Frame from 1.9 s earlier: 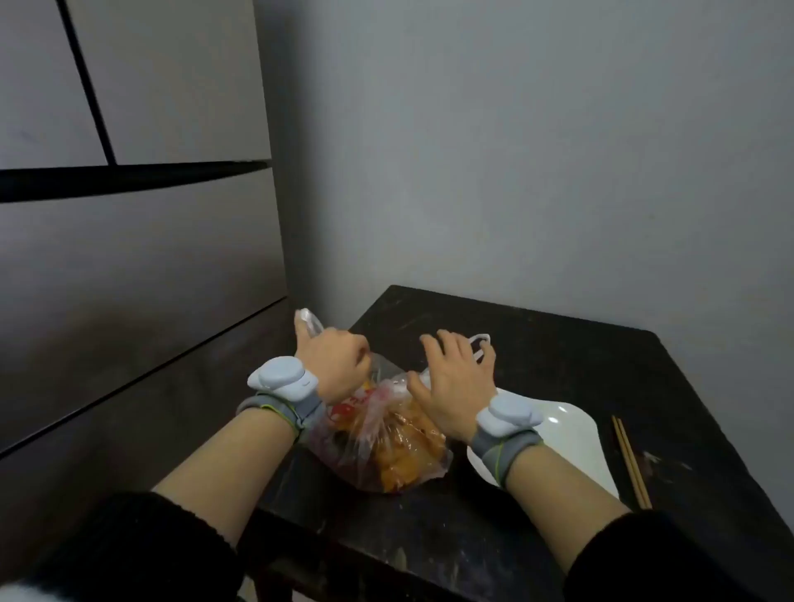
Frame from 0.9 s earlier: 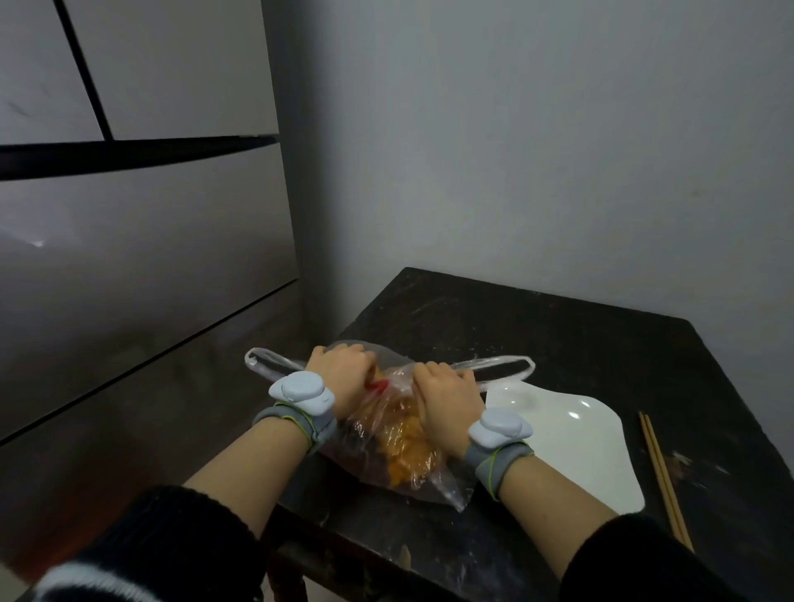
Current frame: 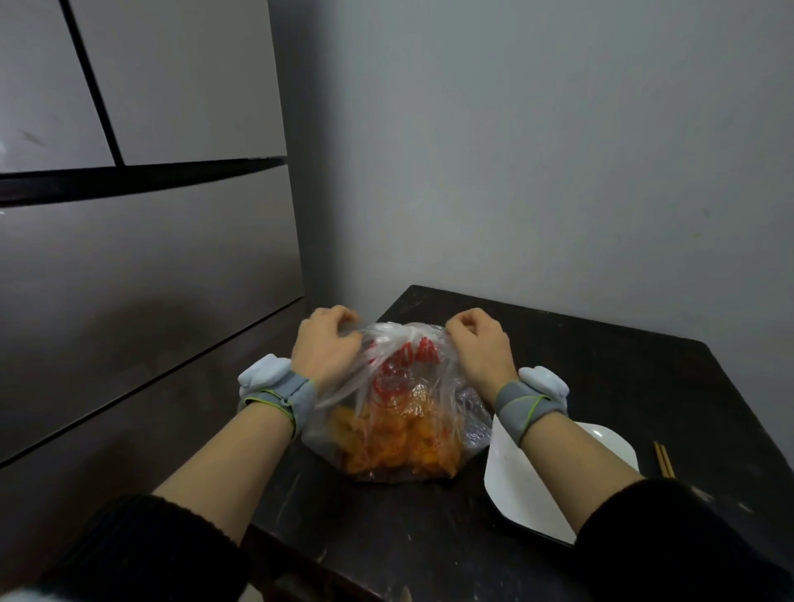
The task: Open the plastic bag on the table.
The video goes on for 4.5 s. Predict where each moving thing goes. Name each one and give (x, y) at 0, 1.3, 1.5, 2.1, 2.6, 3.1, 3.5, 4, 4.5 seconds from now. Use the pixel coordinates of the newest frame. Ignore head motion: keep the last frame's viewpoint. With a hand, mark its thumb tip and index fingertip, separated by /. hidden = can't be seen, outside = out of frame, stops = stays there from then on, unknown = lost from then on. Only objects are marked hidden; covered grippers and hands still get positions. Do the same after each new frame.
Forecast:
clear plastic bag with red print: (397, 405) (411, 405) (412, 405) (406, 412) (410, 411) (406, 411) (408, 416) (402, 420) (409, 424)
left hand: (352, 332)/(360, 323) (355, 318)/(335, 367) (370, 369)/(364, 356) (403, 403)/(376, 409) (382, 412)/(384, 351) (390, 379)/(375, 320) (368, 327)/(370, 352) (368, 340)/(361, 346) (382, 403)/(403, 373)
right hand: (445, 322)/(446, 324) (513, 346)/(501, 353) (509, 343)/(500, 352) (449, 350)/(460, 367) (431, 397)/(478, 371) (437, 359)/(429, 363) (443, 355)/(435, 363) (452, 357)/(452, 359) (451, 411)/(439, 400)

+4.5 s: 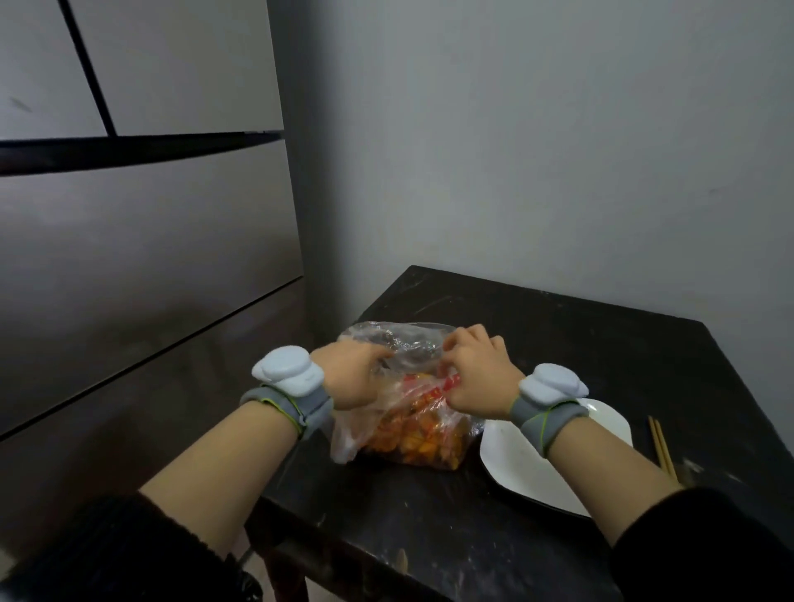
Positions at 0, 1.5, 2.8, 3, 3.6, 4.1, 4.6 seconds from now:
left hand: (380, 376)/(401, 347) (349, 370)/(368, 366) (357, 334)/(362, 351) (350, 332)/(348, 337) (323, 332)/(327, 339) (399, 375)/(398, 386) (398, 395)/(399, 408)
right hand: (448, 385)/(437, 375) (470, 371)/(471, 367) (442, 348)/(437, 348) (431, 341)/(422, 341) (457, 331)/(455, 336) (445, 361)/(468, 367) (455, 371)/(456, 370)

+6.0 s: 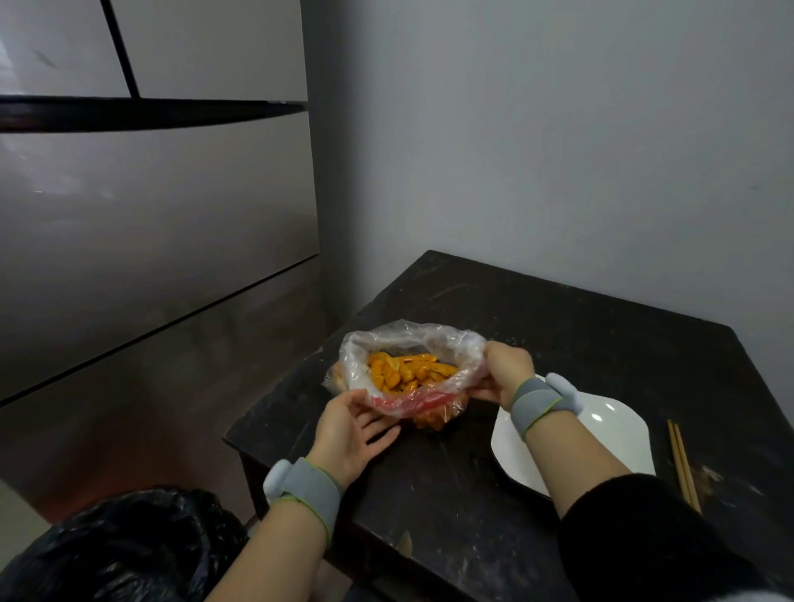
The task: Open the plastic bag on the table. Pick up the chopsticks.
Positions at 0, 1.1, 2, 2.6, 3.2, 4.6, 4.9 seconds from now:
clear plastic bag with red print: (409, 372) (423, 374) stops
pair of wooden chopsticks: (685, 469) (685, 469) (685, 469) (689, 520) (685, 516) (531, 417) (542, 419)
left hand: (371, 392)/(387, 390) (361, 356)/(377, 353) (424, 384)/(420, 375) (462, 464)/(460, 442) (462, 463)/(459, 443) (453, 461)/(458, 453) (453, 460)/(457, 454)
right hand: (481, 355)/(477, 351) (481, 339)/(477, 344) (510, 358)/(506, 349) (675, 470)/(691, 490) (661, 493)/(673, 493) (520, 396)/(528, 413) (531, 398)/(524, 405)

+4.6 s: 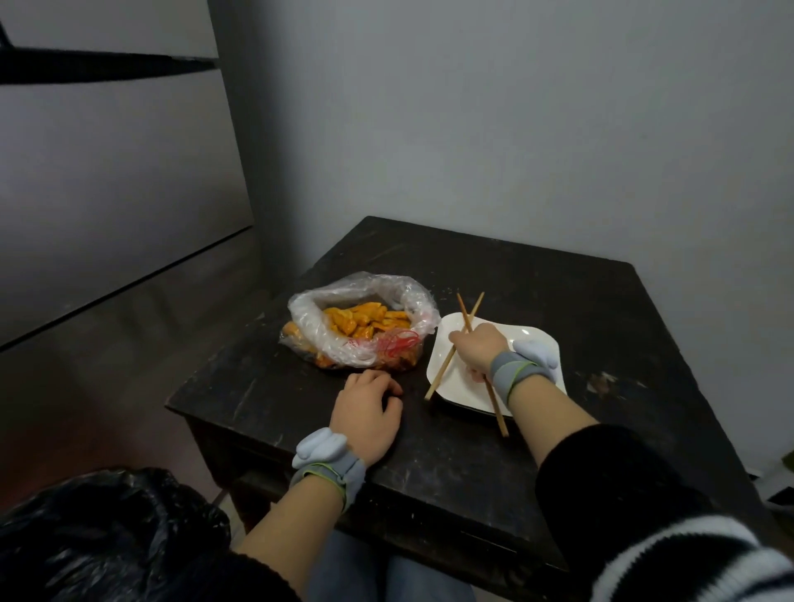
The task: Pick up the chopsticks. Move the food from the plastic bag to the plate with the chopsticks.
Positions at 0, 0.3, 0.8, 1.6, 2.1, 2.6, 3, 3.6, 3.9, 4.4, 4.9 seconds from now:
pair of wooden chopsticks: (466, 354) (475, 354) (448, 310) (410, 305) (418, 266) (458, 281) (436, 282) (416, 291) (422, 288) (415, 294) (432, 302)
left hand: (394, 394)/(399, 388) (394, 393)/(398, 389) (390, 303)/(403, 312) (374, 262)/(384, 279) (371, 260)/(375, 268) (327, 317)/(296, 299) (307, 334)/(291, 307) stops
right hand: (452, 332)/(460, 346) (461, 332)/(456, 341) (439, 291)/(435, 307) (410, 280)/(407, 311) (408, 234)/(388, 245) (442, 266)/(426, 271) (417, 263)/(406, 278) (402, 267)/(398, 285) (413, 262)/(402, 282) (415, 269)/(398, 288) (439, 288)/(423, 295)

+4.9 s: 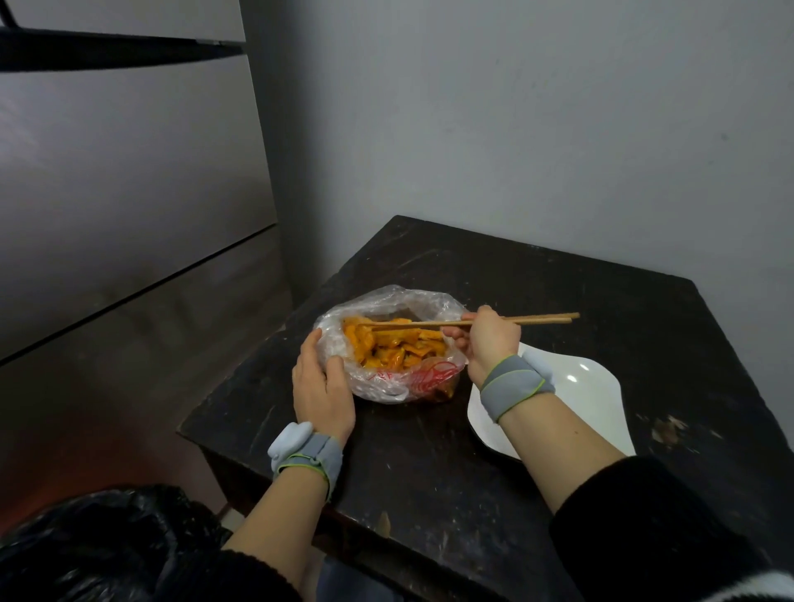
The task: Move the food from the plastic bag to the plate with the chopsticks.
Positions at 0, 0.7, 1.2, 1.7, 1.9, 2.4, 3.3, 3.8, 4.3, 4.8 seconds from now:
pair of wooden chopsticks: (471, 323) (463, 316) (454, 323) (475, 325) (466, 324) (468, 330) (451, 306) (436, 315) (404, 333) (392, 327)
curved orange food piece: (360, 336) (356, 338) (359, 338) (359, 336) (354, 335) (357, 334) (344, 318) (346, 316) (344, 310) (348, 306)
left hand: (332, 355)/(318, 325) (328, 352)/(317, 327) (319, 359)/(321, 335) (323, 356)/(322, 334) (321, 356)/(320, 335) (324, 354)/(321, 333) (322, 353)/(320, 334) (319, 355)/(316, 334) (323, 355)/(322, 336) (328, 356)/(337, 335)
right hand: (483, 311)/(466, 319) (476, 300)/(454, 313) (462, 306)/(438, 322) (486, 308)/(465, 320) (474, 306)/(456, 320) (473, 317)/(452, 330) (452, 279)/(433, 299) (415, 299)/(404, 299) (385, 310)/(374, 322) (375, 307)/(364, 314)

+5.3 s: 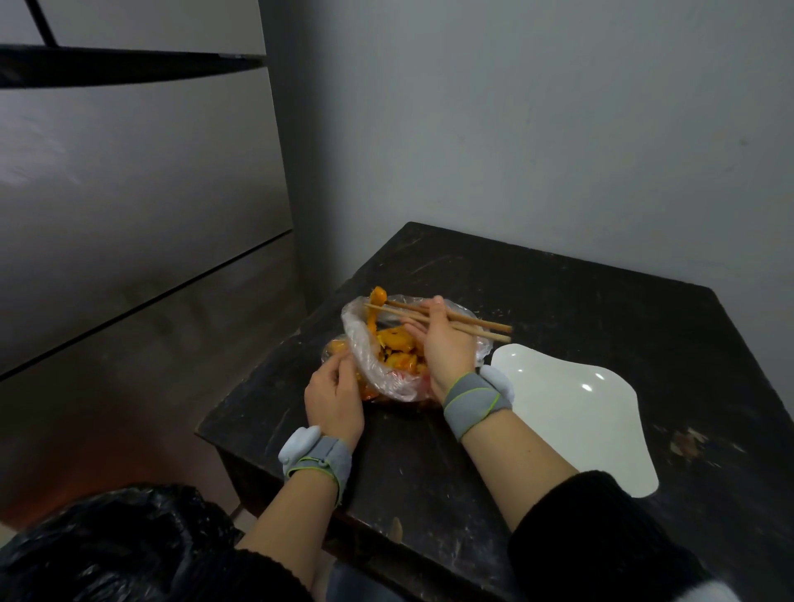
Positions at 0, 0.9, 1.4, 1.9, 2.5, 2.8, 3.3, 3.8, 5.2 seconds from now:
clear plastic bag with red print: (397, 351) (414, 353) (414, 354) (412, 355) (413, 355) (414, 354) (407, 355) (405, 355) (399, 358)
pair of wooden chopsticks: (440, 320) (558, 314) (680, 331) (600, 340) (610, 310) (571, 288) (479, 317) (465, 320) (434, 316)
curved orange food piece: (375, 310) (460, 310) (562, 362) (550, 408) (542, 412) stops
left hand: (346, 355)/(366, 350) (367, 354)/(367, 357) (382, 365)/(369, 362) (378, 368)/(366, 363) (371, 366)/(365, 363) (360, 365)/(362, 369) (352, 374)/(355, 380) (354, 371)/(358, 381) (357, 367)/(364, 375)
right hand: (437, 297)/(412, 307) (570, 295)/(539, 303) (680, 304)/(640, 321) (574, 321)/(559, 347) (589, 286)/(576, 315) (556, 265)/(539, 282) (462, 298)/(453, 312) (452, 292)/(446, 317) (422, 295)/(417, 316)

